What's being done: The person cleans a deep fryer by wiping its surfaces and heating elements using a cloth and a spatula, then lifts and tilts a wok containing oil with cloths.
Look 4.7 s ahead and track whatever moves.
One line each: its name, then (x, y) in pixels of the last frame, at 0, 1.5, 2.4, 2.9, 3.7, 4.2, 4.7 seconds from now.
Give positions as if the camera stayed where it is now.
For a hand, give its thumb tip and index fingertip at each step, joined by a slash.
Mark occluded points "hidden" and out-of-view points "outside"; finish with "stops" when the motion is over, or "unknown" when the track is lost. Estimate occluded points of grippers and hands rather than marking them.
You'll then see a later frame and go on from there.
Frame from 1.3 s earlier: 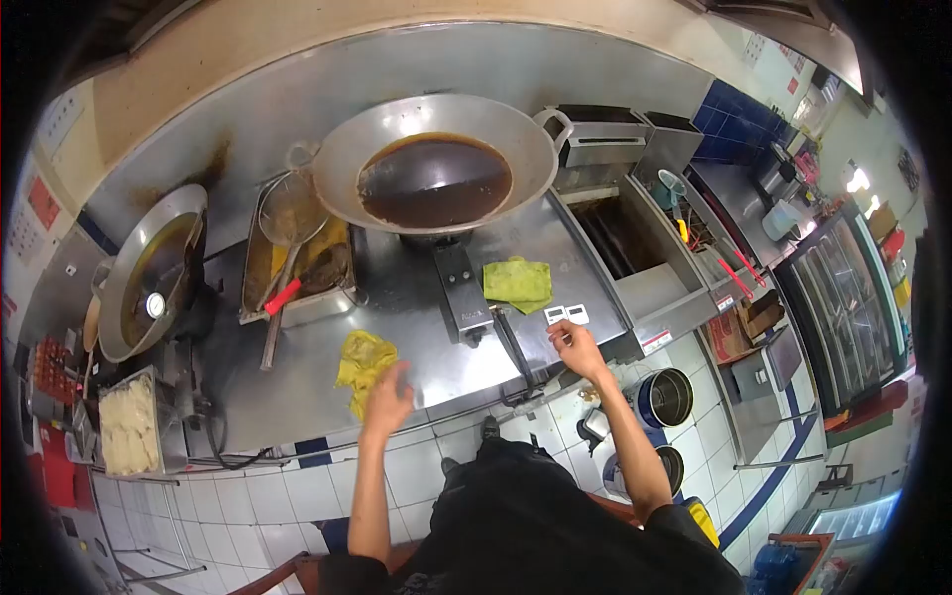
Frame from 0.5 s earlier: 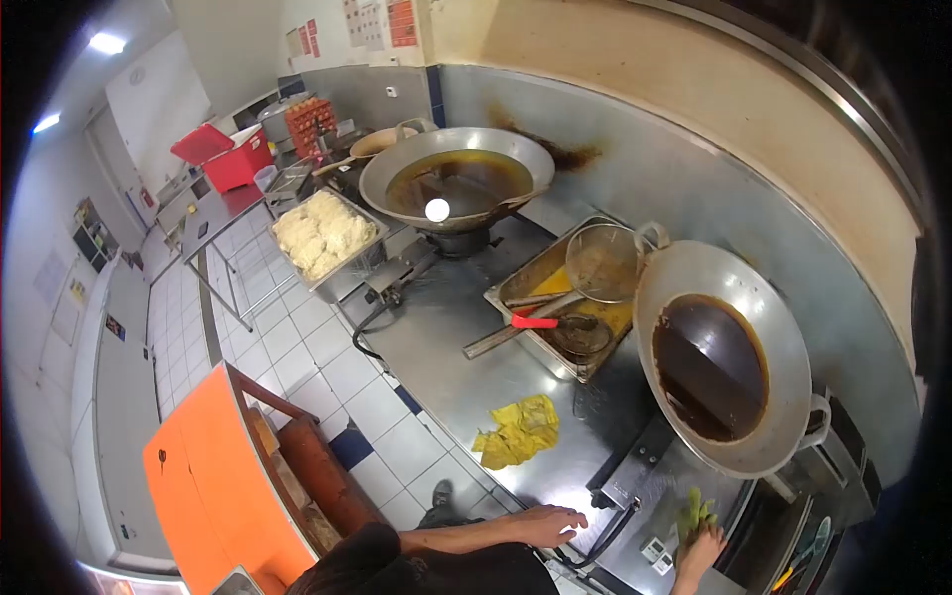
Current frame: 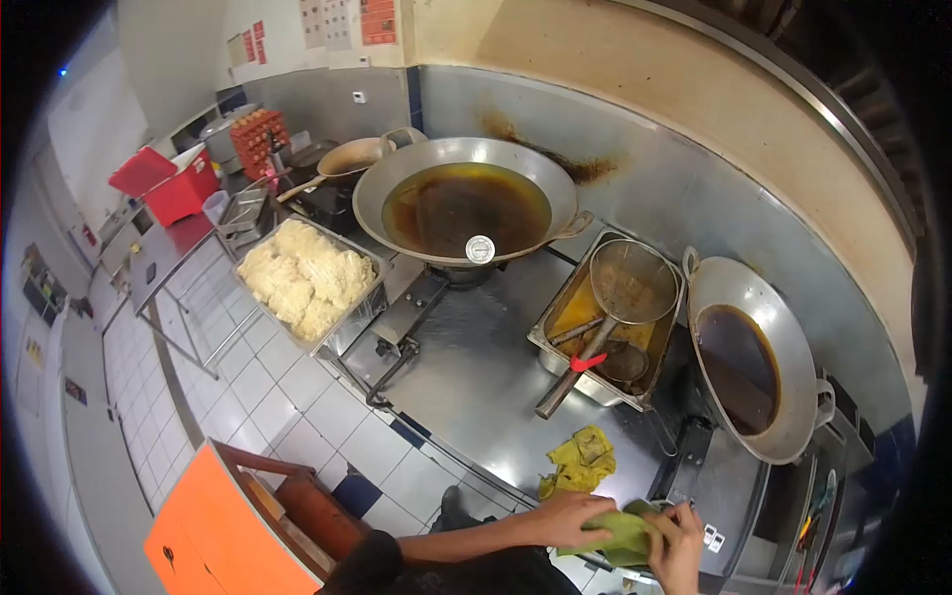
green cloth: (617, 535) hidden (622, 535) (593, 449) (482, 413) (517, 494) (545, 520)
yellow cloth: (580, 461) (550, 460) (531, 450) (355, 327) (512, 385) (541, 452) (564, 475)
left hand: (604, 540)/(612, 513) (548, 445)/(538, 419) (530, 433)/(524, 417) (353, 323)/(350, 318) (471, 225)/(469, 221) (485, 248)/(478, 244) (488, 259)/(483, 253)

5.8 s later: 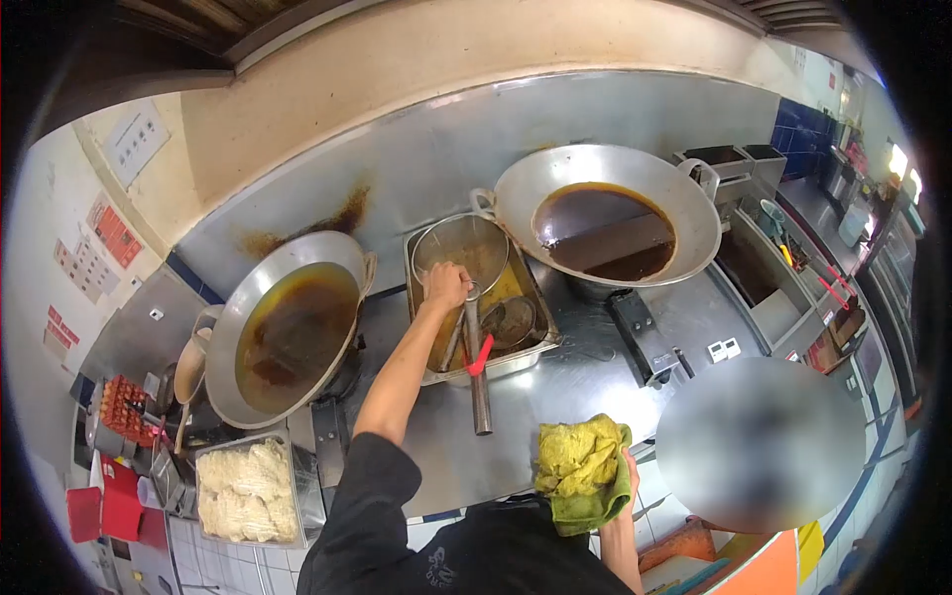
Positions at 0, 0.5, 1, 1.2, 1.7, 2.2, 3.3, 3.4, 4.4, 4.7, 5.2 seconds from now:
green cloth: (591, 506) (585, 503) (542, 467) (509, 469) (432, 349) (425, 301) (392, 333) (393, 333) (449, 345) (602, 520) hidden
yellow cloth: (579, 455) (574, 451) (507, 417) (482, 426) (184, 438) (190, 328) (218, 302) (217, 301) (183, 300) (182, 314) (233, 340)
large wok with golden oil: (287, 330) (287, 330) (287, 330) (287, 330) (287, 330) (287, 330) (290, 334) (289, 333) (273, 361) (291, 443) (336, 564)
left hand: (470, 285)/(466, 282) (500, 304)/(502, 302) (526, 434)/(499, 395) (475, 434)/(469, 429) (143, 417)/(160, 421) (200, 278)/(205, 281) (216, 282)/(225, 291) (215, 280)/(224, 289) (179, 274)/(188, 280) (175, 287)/(186, 293) (231, 309)/(240, 326)
right hand: (628, 447)/(603, 432) (628, 446)/(601, 431) (559, 426)/(526, 422) (517, 438)/(493, 437) (451, 316)/(435, 316) (443, 273)/(456, 279) (387, 288)/(401, 301) (388, 279)/(402, 297) (424, 267)/(462, 291) (618, 420)/(624, 451) unknown

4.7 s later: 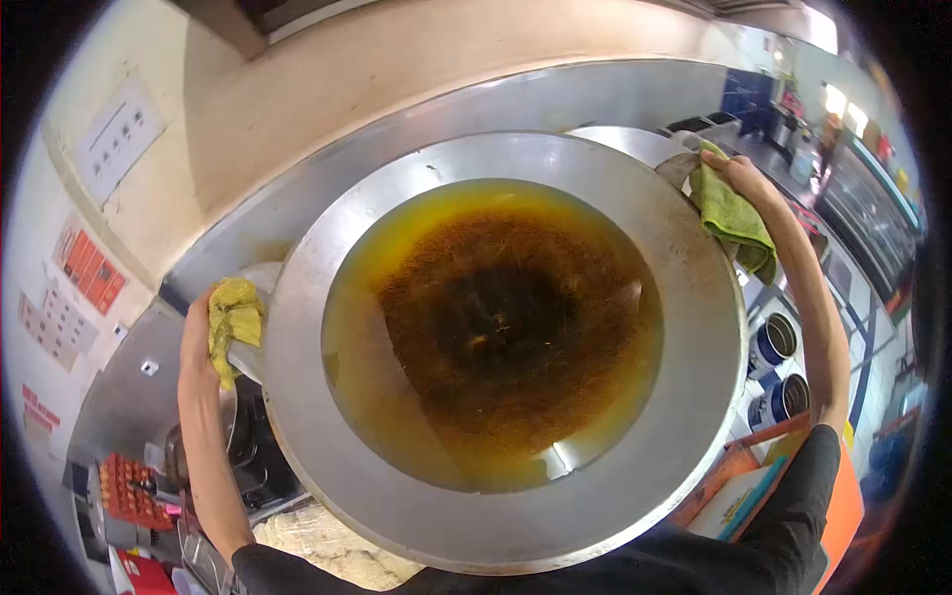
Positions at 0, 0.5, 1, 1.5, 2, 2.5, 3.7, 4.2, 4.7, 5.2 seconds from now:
green cloth: (732, 216) (888, 351) (896, 433) (875, 465) (827, 247) (715, 162) (636, 129) (641, 137) (643, 138) (638, 131)
yellow cloth: (234, 320) (366, 277) (363, 258) (428, 224) (467, 211) (443, 198) hidden (430, 200) stops
large wok with golden oil: (501, 348) (646, 412) (585, 413) (597, 382) (627, 278) (581, 218) (564, 226) (549, 201) stops
left hand: (218, 282)/(238, 284) (362, 233)/(386, 244) (361, 218)/(378, 226) (431, 191)/(449, 205) (464, 189)/(480, 196) (438, 182)/(451, 188) unknown
right hand: (701, 146)/(709, 178) (887, 263)/(882, 296) (911, 314)/(900, 364) (898, 365)/(883, 397) (811, 191)/(814, 220) (695, 130)/(704, 149) (615, 113)/(628, 126) (620, 120)/(633, 134) (621, 122)/(637, 134) (617, 119)/(628, 130)

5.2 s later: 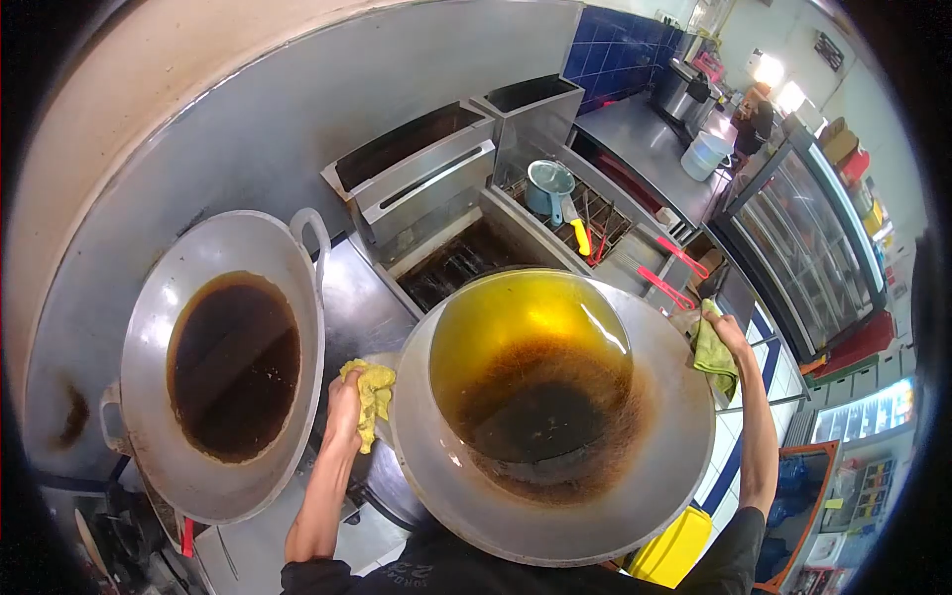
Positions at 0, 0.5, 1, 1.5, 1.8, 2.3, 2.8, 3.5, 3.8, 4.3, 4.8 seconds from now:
green cloth: (714, 353) (713, 341) (711, 333) (712, 327) (710, 319) (708, 315) (709, 307) (722, 295) (724, 285) (739, 276) (752, 267)
yellow cloth: (370, 396) (374, 393) (375, 393) (378, 389) (379, 387) (377, 387) (380, 388) (389, 393) (392, 394) (404, 390) (417, 400)
large wok with golden oil: (552, 415) (554, 412) (553, 410) (553, 403) (556, 405) (578, 410) (579, 405) (579, 403) (579, 399) (588, 395) (599, 398)
left hand: (359, 368)/(377, 371) (361, 368)/(378, 371) (360, 369)/(380, 370) (360, 365)/(381, 365) (362, 363)/(385, 363) (364, 359)/(390, 361) (361, 364)/(387, 363) (371, 369)/(396, 369) (372, 369)/(398, 369) (385, 368)/(409, 368) (402, 377)/(426, 380)
right hand: (704, 311)/(703, 329) (705, 306)/(703, 321) (701, 300)/(701, 314) (700, 294)/(701, 307) (698, 291)/(699, 303) (697, 284)/(698, 290) (693, 275)/(697, 283) (707, 269)/(709, 278) (705, 260)/(713, 268) (719, 249)/(727, 257) (732, 240)/(743, 245)

